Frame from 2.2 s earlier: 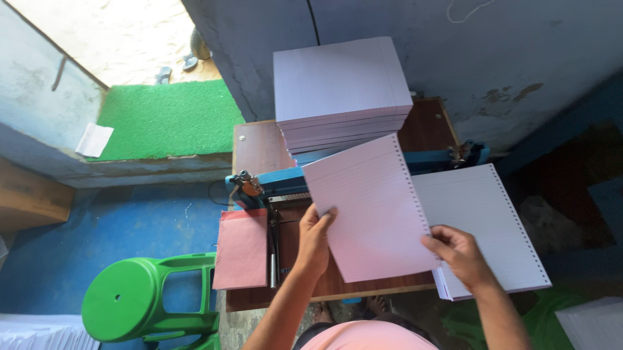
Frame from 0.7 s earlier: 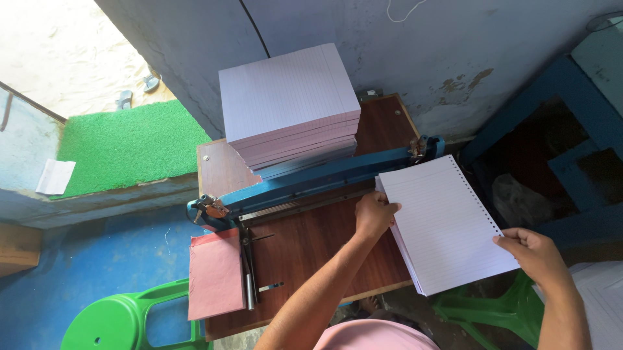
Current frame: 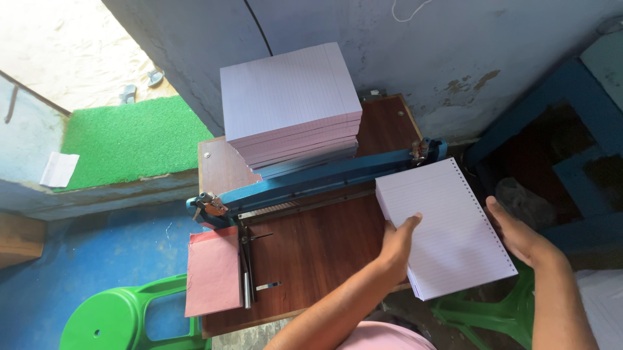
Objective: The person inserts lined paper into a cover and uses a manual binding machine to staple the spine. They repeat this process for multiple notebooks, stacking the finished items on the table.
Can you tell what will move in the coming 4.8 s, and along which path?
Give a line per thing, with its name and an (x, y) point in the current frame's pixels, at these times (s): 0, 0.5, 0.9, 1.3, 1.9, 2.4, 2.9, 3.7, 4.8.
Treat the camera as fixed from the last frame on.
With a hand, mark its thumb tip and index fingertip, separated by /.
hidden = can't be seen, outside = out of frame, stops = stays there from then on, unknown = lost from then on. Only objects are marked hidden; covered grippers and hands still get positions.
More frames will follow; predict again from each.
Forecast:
left hand: (419, 219)/(398, 218) (415, 212)/(399, 212) (404, 185)/(398, 172) (417, 176)/(403, 177) (422, 176)/(407, 182) (418, 180)/(406, 179) (382, 160)/(371, 147) (293, 151)/(286, 146) (269, 126)/(269, 103)
right hand: (489, 202)/(490, 206) (490, 199)/(475, 211) (535, 231)/(519, 256) (542, 261)/(504, 286) (516, 254)/(479, 251) (522, 259)/(526, 274) (439, 183)/(452, 168) (336, 113)/(339, 107) (337, 101)/(341, 98)

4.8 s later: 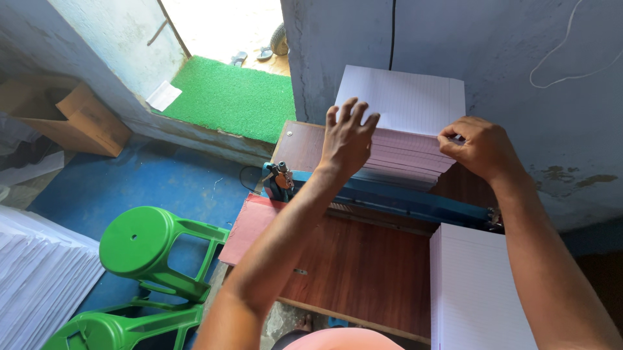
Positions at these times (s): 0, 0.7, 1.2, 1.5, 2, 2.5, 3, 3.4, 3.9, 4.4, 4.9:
batch of lined paper sheets: (402, 100) (402, 104) (403, 108) (399, 128) (369, 222) (366, 248) (365, 250) (364, 251) (364, 241) (354, 259) (357, 245)
left hand: (364, 134)/(375, 114) (381, 124)/(385, 126) (355, 135)/(358, 130) (338, 135)/(334, 128) (320, 196)/(320, 192) (318, 232)/(317, 229) (315, 235)/(319, 231) (314, 237)/(316, 235) (311, 233)/(315, 227) (299, 266)/(308, 260) (304, 253)/(315, 247)
right hand: (440, 138)/(445, 137) (443, 150)/(449, 134) (465, 155)/(467, 146) (480, 169)/(482, 164) (465, 228)/(459, 220) (422, 259)/(421, 252) (426, 260)/(425, 256) (446, 270)/(427, 262) (435, 261)/(428, 256) (410, 298)/(408, 289) (410, 278)/(406, 271)

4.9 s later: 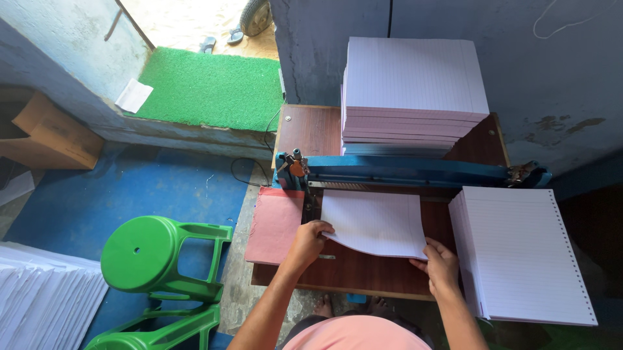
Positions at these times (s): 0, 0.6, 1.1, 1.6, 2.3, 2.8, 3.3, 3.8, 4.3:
left hand: (321, 238)/(331, 231) (328, 265)/(334, 242) (351, 249)/(352, 251) (346, 244)/(347, 246) (345, 247)/(349, 247) (347, 245)/(346, 251) (346, 246)/(345, 250) (346, 249)/(346, 252) (360, 266)/(365, 271)
right hand: (426, 246)/(421, 240) (420, 241)/(416, 232) (414, 242)/(411, 233) (406, 227)/(408, 223) (397, 225)/(409, 221) (395, 225)/(410, 220) (393, 228)/(409, 220) (407, 232)/(411, 220) (411, 245)/(411, 233)

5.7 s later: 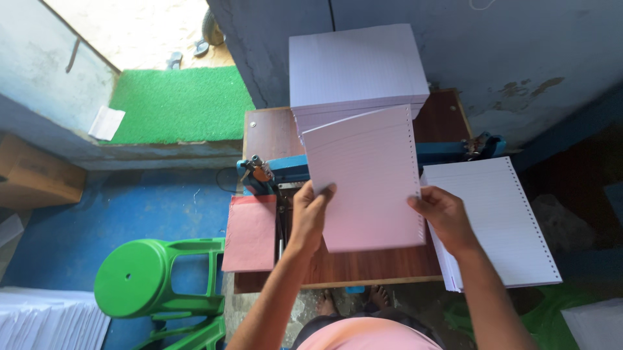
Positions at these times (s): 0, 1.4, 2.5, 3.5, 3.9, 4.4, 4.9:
batch of lined paper sheets: (365, 180) (490, 225) (489, 226) (474, 219) stops
left hand: (332, 186)/(337, 184) (441, 208)/(437, 217) (462, 208)/(419, 215) (406, 180)/(380, 183) (370, 178)/(360, 178) (362, 178)/(358, 177) (361, 170)/(365, 172)
right hand: (410, 201)/(408, 197) (520, 234)/(532, 225) (527, 188)/(503, 200) (476, 125)/(483, 110) (388, 102)/(389, 93) (383, 98)/(387, 96) (383, 94)/(388, 93)

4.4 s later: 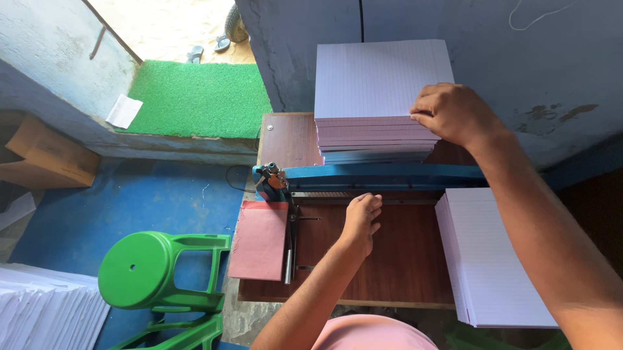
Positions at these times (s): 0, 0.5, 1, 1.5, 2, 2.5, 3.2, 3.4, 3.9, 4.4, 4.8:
batch of lined paper sheets: (384, 79) (381, 78) (381, 74) (383, 77) (381, 103) (379, 133) (357, 238) (357, 245) (359, 232) (348, 223) (347, 224)
left hand: (380, 196)/(374, 193) (380, 188)/(384, 189) (373, 109)/(383, 110) (363, 104)/(373, 110) (356, 137)/(366, 145) (322, 159)/(331, 160) (316, 266)/(320, 266) (319, 269)/(322, 274) (322, 252)/(327, 253) (316, 243)/(321, 243) (313, 243)/(318, 242)
right hand: (411, 116)/(415, 114) (412, 111)/(417, 111) (413, 107)/(417, 106) (418, 115)/(424, 106) (456, 128)/(444, 132) (435, 173)/(428, 164) (407, 272)/(401, 270) (403, 272)/(398, 272) (403, 255)/(399, 253) (393, 239)/(389, 239) (389, 240)/(385, 240)

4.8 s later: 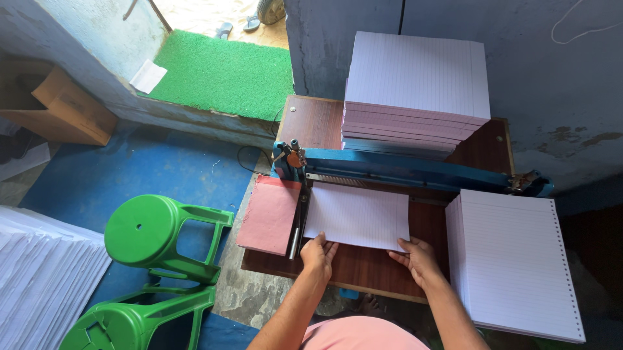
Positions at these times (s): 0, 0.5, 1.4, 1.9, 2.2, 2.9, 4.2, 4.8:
batch of lined paper sheets: (357, 216) (356, 215) (360, 217) (361, 219) (363, 219) (362, 218) (366, 225) (392, 196)
left hand: (321, 230)/(326, 230) (328, 236)/(329, 237) (328, 241)/(333, 240) (330, 244)/(334, 243) (331, 246)/(335, 244) (332, 243)/(335, 243) (354, 261)/(370, 240) (356, 208)/(361, 198)
right hand: (398, 237)/(393, 237) (395, 236)/(393, 238) (394, 251)/(404, 233) (393, 252)/(404, 233) (393, 253)/(404, 235) (394, 252)/(407, 234) (411, 254)/(408, 251) (410, 226)/(424, 207)

